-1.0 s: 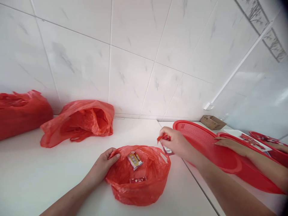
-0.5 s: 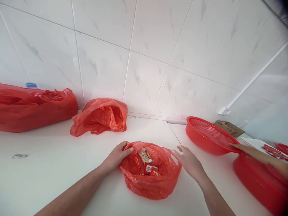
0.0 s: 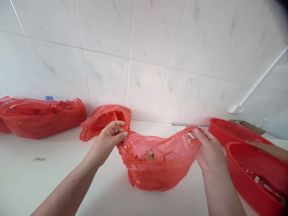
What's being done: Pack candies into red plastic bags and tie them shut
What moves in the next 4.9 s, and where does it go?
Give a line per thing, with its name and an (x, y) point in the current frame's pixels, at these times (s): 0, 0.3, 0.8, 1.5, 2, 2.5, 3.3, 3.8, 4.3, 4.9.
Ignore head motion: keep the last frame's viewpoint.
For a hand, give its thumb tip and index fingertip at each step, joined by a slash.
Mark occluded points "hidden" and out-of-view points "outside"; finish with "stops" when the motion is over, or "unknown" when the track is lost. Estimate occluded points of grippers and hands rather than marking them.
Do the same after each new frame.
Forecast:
red plastic bag: (157, 161) (156, 159) (150, 173) (155, 170) (155, 171) (155, 167) (77, 182) (32, 163) stops
red plastic bag stuffed with spare bags: (106, 121) (106, 121) (106, 121) (106, 121) (106, 121) (106, 121) (106, 121) (106, 121) (112, 123) (120, 126)
left hand: (129, 133)/(127, 126) (137, 133)/(139, 122) (147, 147)/(151, 141) (145, 145)/(146, 148) (146, 151)/(149, 158) (164, 210)/outside (76, 171)/(93, 174) (98, 150)/(103, 134) unknown
right hand: (193, 129)/(191, 130) (198, 122)/(186, 127) (144, 154)/(142, 155) (160, 147)/(155, 151) (159, 141)/(153, 140) (157, 144)/(154, 142) (160, 142)/(158, 141) (158, 143)/(157, 142) (157, 143)/(155, 143) (129, 141)/(133, 131)

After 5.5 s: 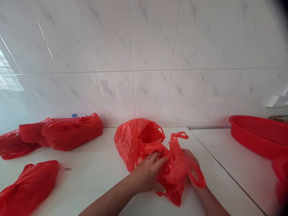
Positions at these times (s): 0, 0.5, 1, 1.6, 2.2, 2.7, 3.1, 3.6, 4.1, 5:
red plastic bag: (178, 171) (175, 166) (172, 173) (169, 167) (171, 171) (160, 162) (172, 171) (172, 172) (174, 176) (167, 174)
red plastic bag stuffed with spare bags: (137, 141) (132, 132) stops
left hand: (165, 193)/(169, 159) (143, 151)/(144, 142) (164, 166)/(164, 163) (154, 157)/(153, 157) (157, 152)/(161, 148) (138, 140)/(143, 132) (167, 162)/(179, 162) (154, 158)/(164, 157) (156, 172)/(164, 181) (150, 173)/(158, 162)

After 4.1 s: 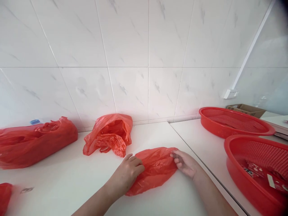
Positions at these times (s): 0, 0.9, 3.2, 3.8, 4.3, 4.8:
red plastic bag: (152, 169) (145, 169) (149, 158) stops
red candy packets: hidden hidden (198, 138) (148, 165) stops
left hand: (134, 169)/(142, 176) (128, 172)/(137, 159) (144, 183)/(148, 179) (142, 184)/(148, 183) stops
right hand: (172, 151)/(172, 153) (154, 161)/(157, 150) (191, 137)/(187, 129) (224, 132)/(225, 135) unknown

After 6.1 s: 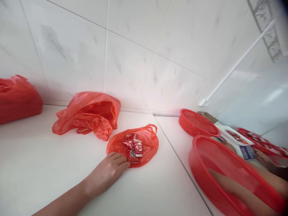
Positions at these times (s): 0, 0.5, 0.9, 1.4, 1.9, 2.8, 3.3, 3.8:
red plastic bag: (134, 146) (135, 147) (134, 149) (135, 145) (139, 158) (133, 175) (136, 172) (133, 174)
left hand: (126, 167)/(129, 171) (125, 165)/(133, 163) (111, 162)/(116, 163) (94, 116)/(96, 118) (93, 130)/(85, 130) (134, 157)/(141, 152) (126, 140)/(122, 148) (126, 146)/(122, 149)

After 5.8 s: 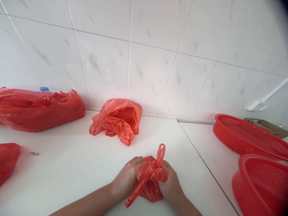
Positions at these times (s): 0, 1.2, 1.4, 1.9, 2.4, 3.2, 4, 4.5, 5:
red plastic bag: (151, 177) (160, 181) (161, 184) (118, 177) (30, 156) stops
red plastic bag: (122, 130) (122, 130) (122, 130) (122, 130) (122, 130) (145, 168) (170, 168) (164, 163) (152, 180)
left hand: (147, 175)/(152, 176) outside/(156, 215) outside/(166, 182) (96, 185)/(104, 181) (94, 166)/(100, 142) (141, 189)/(147, 191) (138, 150)/(138, 148) (146, 160)/(144, 157) (156, 171)/(161, 169)
right hand: (154, 173)/(153, 171) (172, 154)/(175, 166) (170, 158)/(169, 169) unknown

